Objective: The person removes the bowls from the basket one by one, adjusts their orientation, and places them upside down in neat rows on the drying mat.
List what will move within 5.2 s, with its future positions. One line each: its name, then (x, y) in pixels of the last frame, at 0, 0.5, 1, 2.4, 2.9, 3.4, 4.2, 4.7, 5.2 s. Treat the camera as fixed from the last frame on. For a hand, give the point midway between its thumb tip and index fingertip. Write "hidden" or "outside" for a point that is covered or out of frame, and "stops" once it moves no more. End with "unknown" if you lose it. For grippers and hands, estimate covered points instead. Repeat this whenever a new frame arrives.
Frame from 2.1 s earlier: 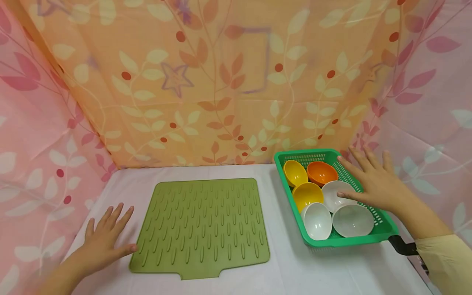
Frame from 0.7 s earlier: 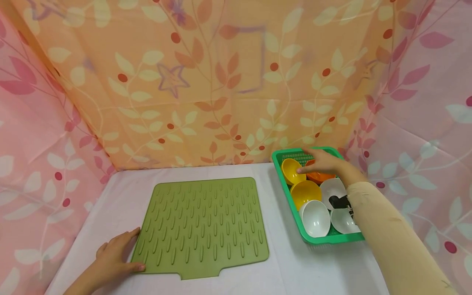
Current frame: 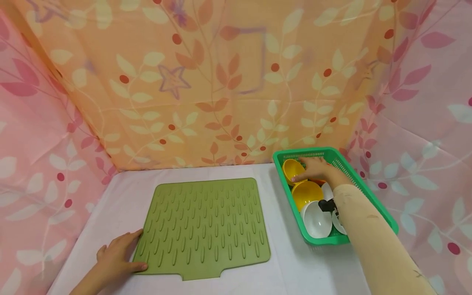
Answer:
yellow bowl: (294, 171) (292, 170) (292, 165) (265, 161) (241, 170) (223, 189) (227, 208) (229, 213) (225, 213)
left hand: (142, 250) (143, 251) (143, 251) (143, 251) (148, 240) (185, 213) (213, 215) (217, 219) (214, 215)
right hand: (295, 169) (292, 171) (292, 165) (265, 162) (241, 170) (222, 189) (226, 210) (228, 214) (225, 214)

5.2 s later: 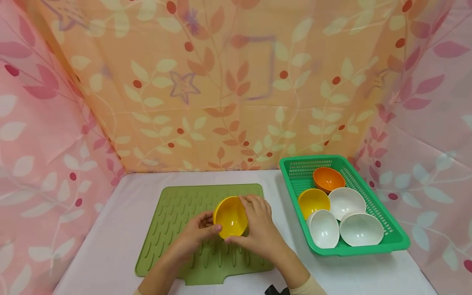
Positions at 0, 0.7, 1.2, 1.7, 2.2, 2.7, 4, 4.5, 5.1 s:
yellow bowl: (231, 217) (227, 215) (228, 218) (226, 213) (215, 214) (190, 202) (174, 202) stops
left hand: (220, 219) (218, 223) (220, 226) (215, 216) (206, 216) (181, 204) (167, 204) (170, 194) (172, 194)
right hand: (231, 219) (235, 214) (232, 218) (231, 213) (220, 215) (193, 204) (177, 203) stops

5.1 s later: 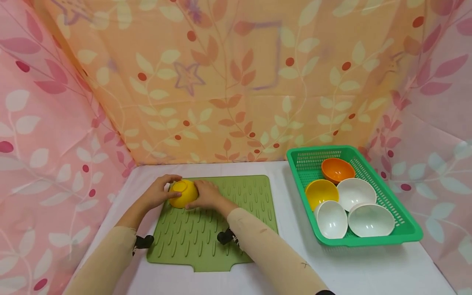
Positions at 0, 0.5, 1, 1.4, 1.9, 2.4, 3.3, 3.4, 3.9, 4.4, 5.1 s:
yellow bowl: (322, 193) (322, 193) (322, 193) (322, 193) (322, 193) (320, 190) (315, 186) (315, 185) (312, 180) (309, 167) (283, 194)
right hand: (187, 194) (208, 170) (276, 160) (313, 175) (323, 188) (321, 186) (315, 187) (314, 187) (314, 181) (310, 167) (282, 196)

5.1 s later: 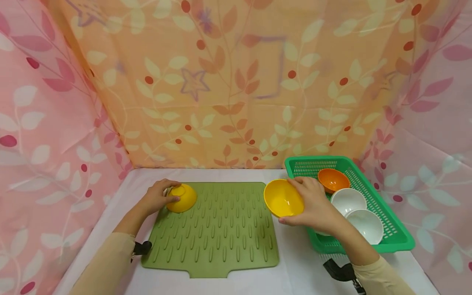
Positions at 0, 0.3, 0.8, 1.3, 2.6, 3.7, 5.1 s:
yellow bowl: (284, 198) (260, 216) (244, 227) (243, 226) (243, 221) stops
left hand: (178, 192) (178, 192) (176, 192) (179, 195) (230, 226) (225, 230) (227, 223)
right hand: (283, 200) (259, 219) (243, 230) (243, 229) (241, 225) (242, 219) (248, 219)

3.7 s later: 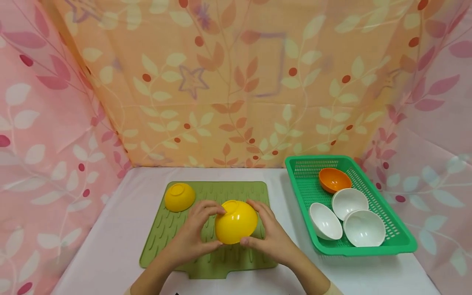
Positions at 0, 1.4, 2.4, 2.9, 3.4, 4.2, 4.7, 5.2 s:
yellow bowl: (236, 221) (239, 220) (217, 190) (216, 195) stops
left hand: (224, 231) (226, 224) (208, 192) (208, 197) (207, 199) (216, 189) stops
right hand: (242, 220) (247, 221) (223, 191) (220, 197) (220, 198) (220, 198) (222, 192) (253, 182)

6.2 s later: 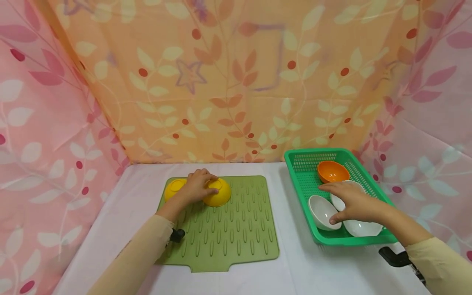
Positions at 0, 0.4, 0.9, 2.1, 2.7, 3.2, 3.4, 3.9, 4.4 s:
white bowl: (324, 212) (324, 212) (325, 213) (333, 200) (293, 212) (258, 232) (253, 235) (251, 227) (254, 220)
left hand: (217, 186) (217, 187) (217, 187) (217, 186) (217, 187) (217, 186) (215, 185) (223, 202) (229, 212)
right hand: (323, 205) (325, 210) (324, 214) (330, 201) (289, 213) (255, 234) (249, 236) (248, 229) (251, 224)

